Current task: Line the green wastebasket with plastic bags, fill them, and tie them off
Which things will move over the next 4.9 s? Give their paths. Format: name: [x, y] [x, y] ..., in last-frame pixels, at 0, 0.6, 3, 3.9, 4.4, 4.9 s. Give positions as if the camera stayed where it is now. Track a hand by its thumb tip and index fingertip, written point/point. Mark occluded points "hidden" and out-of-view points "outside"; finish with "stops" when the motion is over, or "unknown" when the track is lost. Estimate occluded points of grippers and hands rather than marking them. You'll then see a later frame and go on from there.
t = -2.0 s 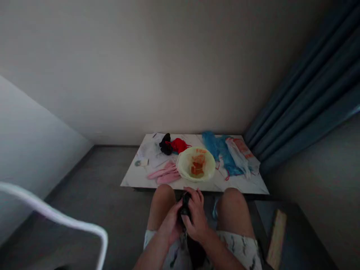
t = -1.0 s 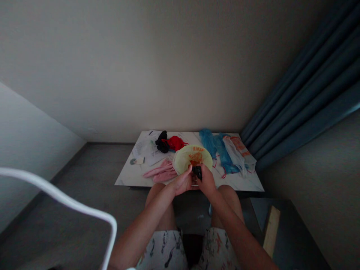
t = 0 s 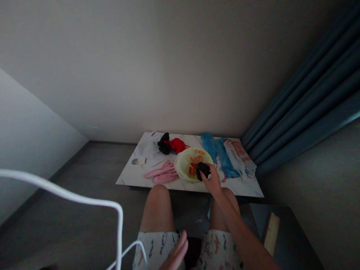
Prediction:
crumpled black plastic bag: [202, 171] [194, 182] [202, 173] stops
white plastic bag with orange print: [193, 164] [193, 164] [196, 164] [195, 165] [195, 165] [194, 171]
left hand: [176, 226]/[179, 213] [163, 135]/[166, 136] [180, 158]/[177, 161] [189, 162]/[188, 160] [194, 155]/[196, 155] [191, 155]/[192, 152]
right hand: [202, 172]/[204, 164] [196, 168]/[198, 162] [213, 167]/[215, 169] [202, 168]/[203, 164] [202, 162]/[200, 161] [202, 156]/[199, 161]

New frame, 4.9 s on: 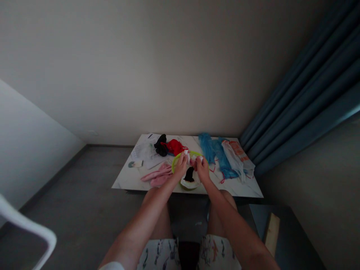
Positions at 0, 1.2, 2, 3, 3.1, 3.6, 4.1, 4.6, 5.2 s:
left hand: [187, 156]/[189, 153] [195, 159]/[195, 160] [189, 156]/[190, 161] unknown
right hand: [198, 157]/[196, 162] [195, 163]/[195, 159] [191, 169]/[190, 170] [194, 165]/[191, 166] [192, 165]/[191, 168] [195, 164]/[199, 169] [212, 166]/[215, 170] [212, 165]/[216, 171] [202, 170]/[202, 164]

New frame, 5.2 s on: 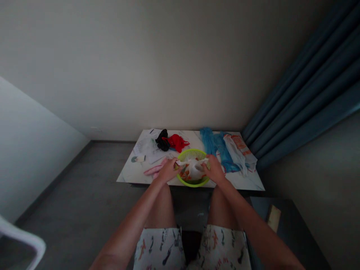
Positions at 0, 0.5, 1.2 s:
left hand: [182, 168]/[179, 164] [181, 166]/[180, 160] [175, 161]/[176, 158]
right hand: [203, 163]/[203, 158] [192, 172]/[189, 165] unknown

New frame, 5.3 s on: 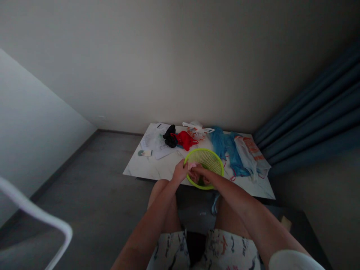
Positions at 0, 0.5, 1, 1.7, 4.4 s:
white plastic bag with orange print: [251, 154] [251, 154] [251, 154] [251, 154] [259, 157]
pink cloth: hidden hidden hidden [205, 160] [169, 165]
left hand: [187, 162]/[189, 162] [188, 162]/[190, 161] [188, 162]/[190, 162] [180, 155]/[181, 158] [165, 169]/[166, 170]

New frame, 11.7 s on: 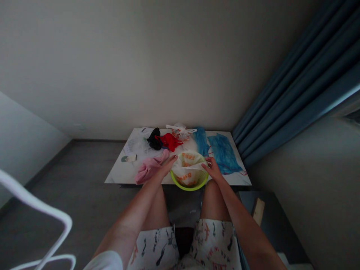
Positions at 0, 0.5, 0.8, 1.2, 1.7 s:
white plastic bag with orange print: [188, 168] [189, 169] [189, 168] [190, 160] [190, 157]
green plastic wastebasket: [189, 172] [190, 173] [190, 173] [190, 163] [190, 159]
left hand: [179, 156]/[180, 154] [179, 188]/[180, 170] [180, 189]/[180, 175] [181, 174]/[178, 174] [184, 175]/[183, 174]
right hand: [202, 164]/[206, 162] [200, 185]/[202, 167] [201, 192]/[200, 174] [201, 177]/[206, 180] [204, 166]/[202, 172]

